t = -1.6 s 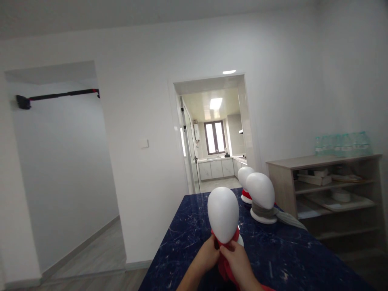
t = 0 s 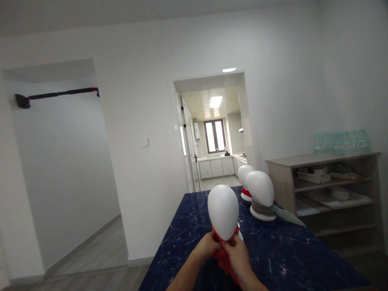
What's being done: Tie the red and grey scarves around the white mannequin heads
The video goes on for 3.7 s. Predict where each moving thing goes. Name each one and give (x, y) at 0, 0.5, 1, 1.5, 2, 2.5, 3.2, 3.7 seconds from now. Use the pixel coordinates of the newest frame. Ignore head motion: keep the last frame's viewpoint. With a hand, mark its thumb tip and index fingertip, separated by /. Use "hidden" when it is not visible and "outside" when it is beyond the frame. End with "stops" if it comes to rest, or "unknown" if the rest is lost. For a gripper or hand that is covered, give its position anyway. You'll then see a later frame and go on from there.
coral red scarf: (224, 255) (224, 255) (225, 249) (224, 252) (230, 248) (235, 244) (241, 237) (306, 243)
left hand: (229, 249)/(227, 242) (228, 248)/(228, 242) (224, 253)/(228, 238) (226, 248)/(228, 239) (224, 263)/(218, 234) (232, 258)/(223, 227) (228, 259)/(218, 224) (227, 258)/(221, 226)

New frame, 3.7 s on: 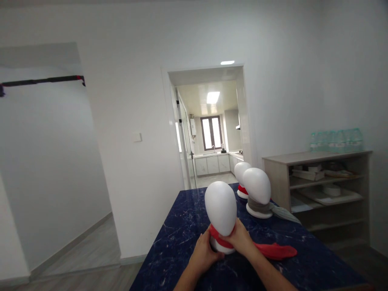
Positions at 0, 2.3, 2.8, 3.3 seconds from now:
white mannequin head: (221, 213) (285, 213) stops
right hand: (221, 235)/(226, 216) (217, 226)/(216, 227) (219, 224)/(218, 228) (215, 227)/(218, 228)

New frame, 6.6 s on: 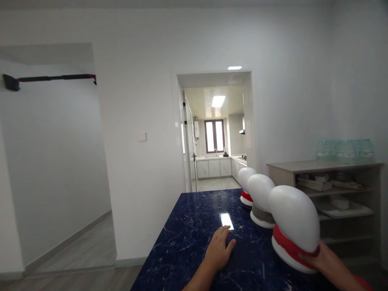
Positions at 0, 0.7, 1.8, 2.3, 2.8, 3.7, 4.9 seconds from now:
white mannequin head: (295, 225) (298, 227) (217, 203) (216, 204) (217, 204) (217, 204) (205, 196)
coral red scarf: (297, 251) (302, 259) (235, 237) (235, 244) (268, 271) (257, 267) (248, 265)
left hand: (235, 241)/(234, 235) (235, 242)/(235, 236) (223, 235)/(204, 213) (217, 231)/(207, 215) (211, 250)/(207, 232) (207, 283)/(212, 270) (209, 212)/(201, 204)
right hand: (300, 248)/(302, 229) (313, 261)/(304, 248) (229, 225)/(228, 224) (255, 269)/(259, 273) (333, 261)/(340, 273) (224, 279)/(217, 260) (261, 226)/(264, 232)

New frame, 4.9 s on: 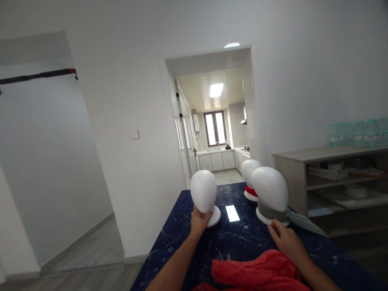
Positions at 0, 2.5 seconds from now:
white mannequin head: (204, 196) (179, 193)
grey scarf: (281, 216) (270, 216)
left hand: (210, 212)/(200, 203) (196, 242)/(201, 245)
right hand: (270, 226)/(272, 233) (268, 209)/(270, 200)

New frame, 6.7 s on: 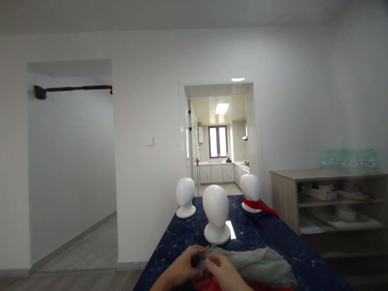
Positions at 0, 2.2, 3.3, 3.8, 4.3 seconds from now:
coral red scarf: (209, 285) (209, 285) (211, 234) (212, 221) (212, 221)
grey scarf: (252, 264) (245, 270) (212, 233) (200, 219) (200, 219)
left hand: (194, 273)/(203, 249) (187, 244)/(180, 233) unknown
right hand: (203, 260)/(204, 259) (282, 232)/(283, 234) (280, 234)/(280, 234) (269, 239)/(267, 237) unknown

